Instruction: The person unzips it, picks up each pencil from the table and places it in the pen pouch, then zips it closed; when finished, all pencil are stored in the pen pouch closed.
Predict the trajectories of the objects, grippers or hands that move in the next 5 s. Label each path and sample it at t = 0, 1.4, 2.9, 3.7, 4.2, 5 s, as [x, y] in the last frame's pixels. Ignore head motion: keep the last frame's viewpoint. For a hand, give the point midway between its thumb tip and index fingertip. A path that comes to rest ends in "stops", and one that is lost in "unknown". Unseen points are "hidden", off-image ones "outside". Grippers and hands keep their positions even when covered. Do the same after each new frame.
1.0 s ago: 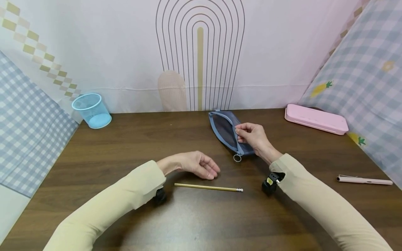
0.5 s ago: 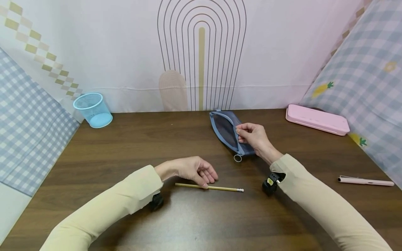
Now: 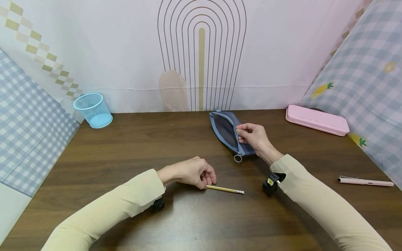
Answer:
yellow pencil: [210, 187] [223, 135] hidden hidden hidden hidden
blue mesh zipper pen pouch: hidden [230, 133] [226, 138] [226, 138] [224, 137] [219, 135]
left hand: [210, 185] [224, 131] [200, 121] [200, 133] [196, 135] [189, 133]

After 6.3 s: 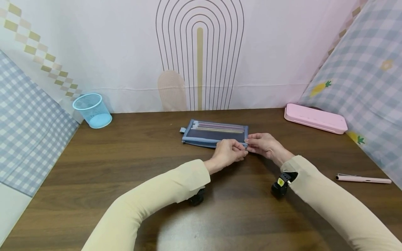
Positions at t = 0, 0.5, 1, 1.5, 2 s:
left hand: [247, 152] [234, 144] [206, 141] [187, 141] [184, 143]

